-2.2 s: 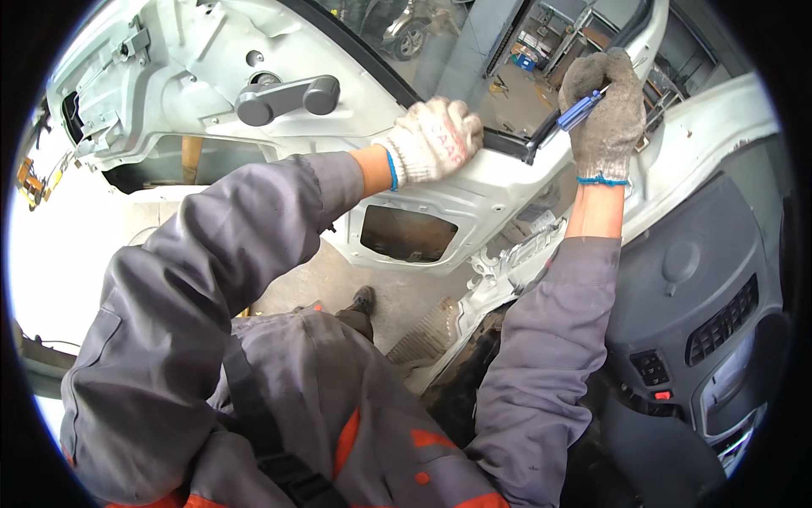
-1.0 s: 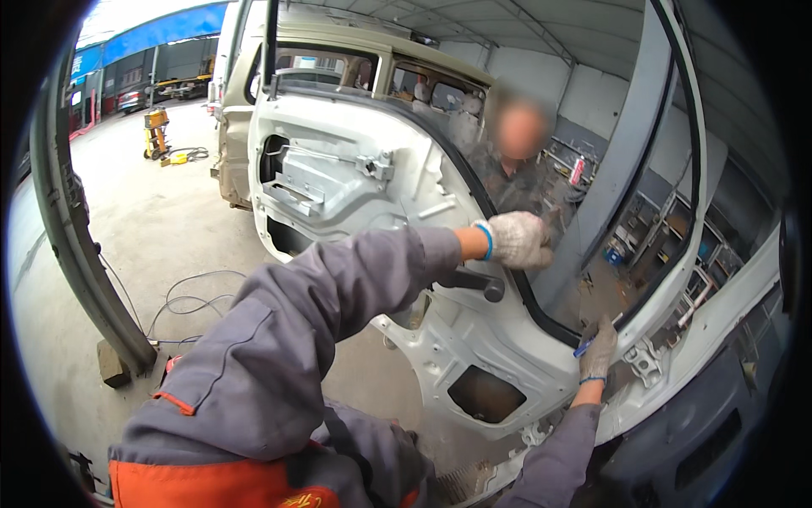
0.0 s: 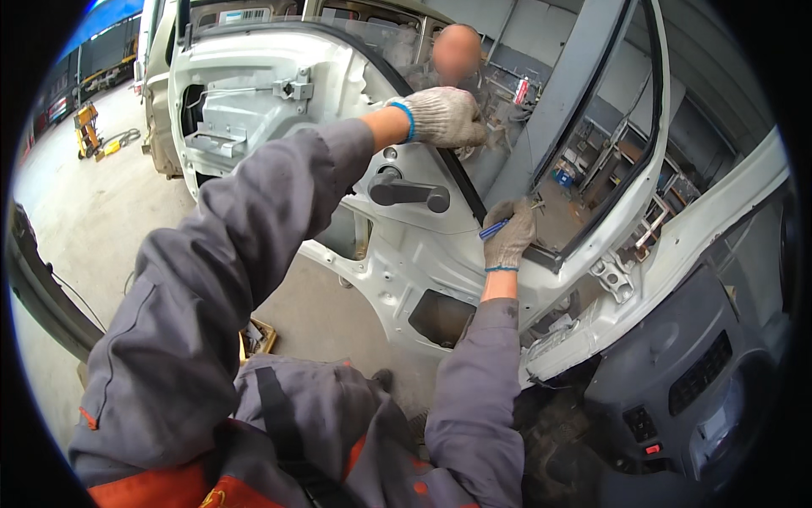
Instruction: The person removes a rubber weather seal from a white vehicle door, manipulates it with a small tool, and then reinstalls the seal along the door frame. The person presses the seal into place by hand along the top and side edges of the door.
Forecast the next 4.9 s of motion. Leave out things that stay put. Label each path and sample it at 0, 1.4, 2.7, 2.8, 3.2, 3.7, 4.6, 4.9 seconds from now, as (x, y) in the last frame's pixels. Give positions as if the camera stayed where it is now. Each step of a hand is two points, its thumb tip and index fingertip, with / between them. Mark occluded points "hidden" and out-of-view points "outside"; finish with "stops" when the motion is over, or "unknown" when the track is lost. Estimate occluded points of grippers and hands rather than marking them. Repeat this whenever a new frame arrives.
blue-handled screwdriver: (497, 227) (497, 109) (320, 5) (338, 29) (300, 41) (295, 33) (309, 39) (368, 93)
left hand: (478, 137)/(459, 137) outside/(325, 3) (258, 4)/(267, 20) (256, 5)/(261, 18) outside/(154, 11) (197, 4)/(211, 3) (239, 51)/(248, 29) (224, 43)/(236, 24)
right hand: (529, 200)/(508, 207) (532, 32)/(519, 89) outside outside outside/(312, 21) outside/(308, 16) outside/(322, 17) (446, 32)/(424, 29)

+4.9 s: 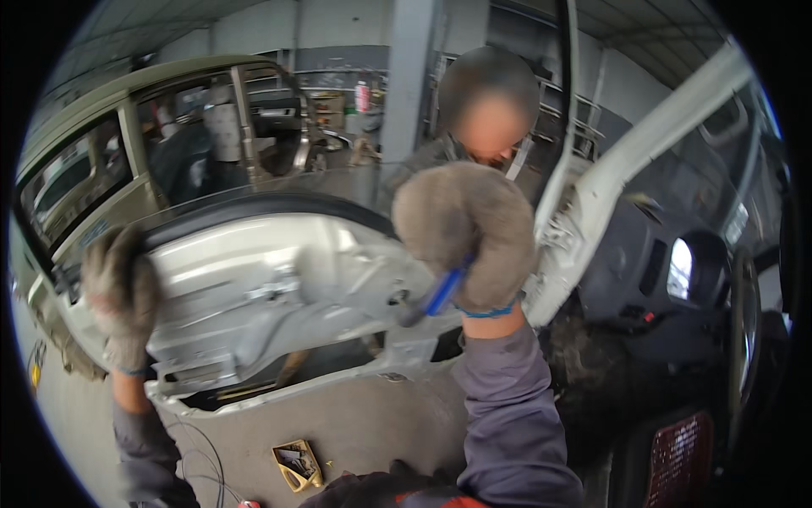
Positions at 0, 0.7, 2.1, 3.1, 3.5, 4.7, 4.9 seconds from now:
blue-handled screwdriver: (445, 290) (523, 278) hidden hidden hidden hidden hidden
gray window crank handle: (412, 311) (412, 311) (427, 316) (372, 350) (425, 313) hidden hidden
door window glass pane: (317, 184) (317, 184) (377, 204) (355, 200) (409, 189) (370, 265) (370, 265)
left hand: (136, 262)/(131, 226) (238, 238)/(229, 194) (405, 356)/(401, 345) (369, 370)/(354, 368) (440, 322)/(442, 308) (469, 289)/(464, 280) (452, 306)/(446, 295)
right hand: (486, 196)/(446, 187) (534, 245)/(522, 258) (459, 300)/(451, 296) (383, 380)/(378, 358) (441, 330)/(448, 286) (550, 235)/(554, 221) (556, 207)/(562, 194)

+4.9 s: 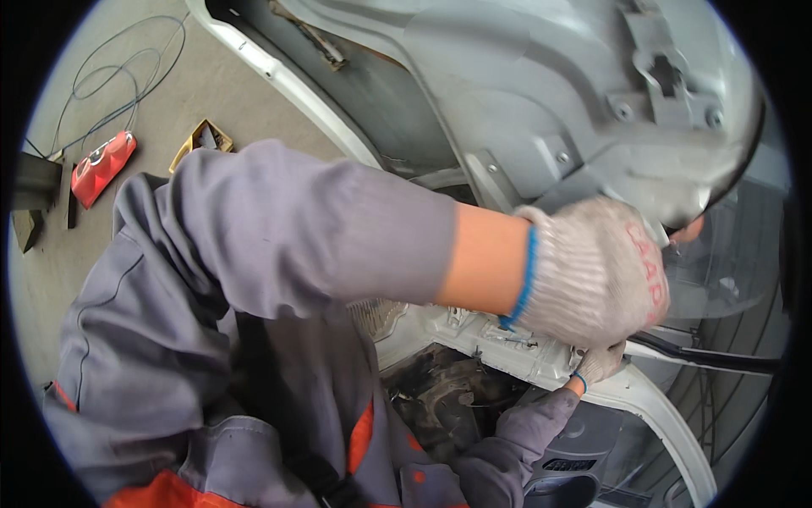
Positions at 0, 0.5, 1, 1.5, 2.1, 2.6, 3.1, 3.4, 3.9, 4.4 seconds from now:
left hand: (587, 322)/(593, 305) (562, 265)/(560, 259) (466, 356)/(490, 345) (396, 290)/(415, 278) (360, 290)/(380, 269) (249, 252)/(263, 239) (241, 249)/(251, 238) (235, 245)/(243, 234) (237, 254)/(241, 243) (236, 247)/(240, 237)
right hand: (610, 334)/(618, 335) (625, 347)/(626, 356) (471, 325)/(464, 327) (415, 282)/(415, 276) (450, 277)/(451, 277) (437, 270)/(438, 271) (446, 279)/(450, 274) (445, 275)/(444, 272) (447, 277)/(444, 269) (451, 283)/(450, 276)

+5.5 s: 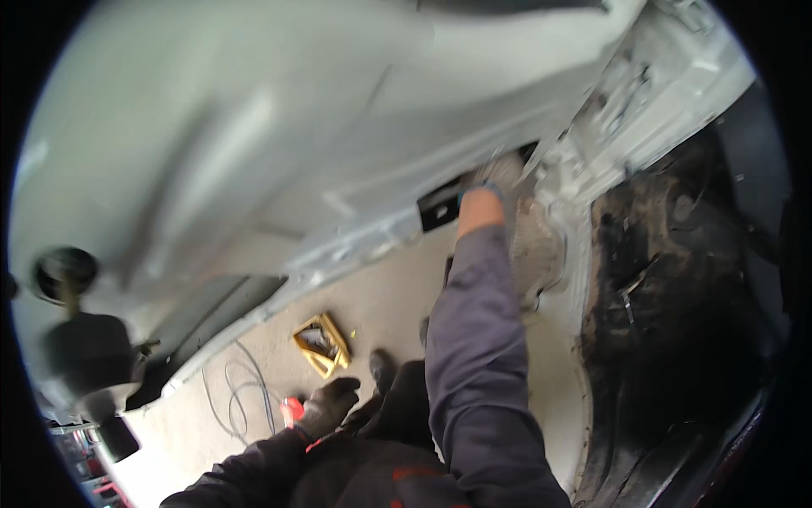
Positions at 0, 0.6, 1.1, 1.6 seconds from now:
left hand: (355, 399)/(356, 386) (358, 375)/(361, 359) (367, 370)/(367, 356) (379, 359)/(387, 347)
right hand: (476, 147)/(486, 136) (458, 149)/(471, 149) (490, 165)/(472, 156) (550, 228)/(546, 222)

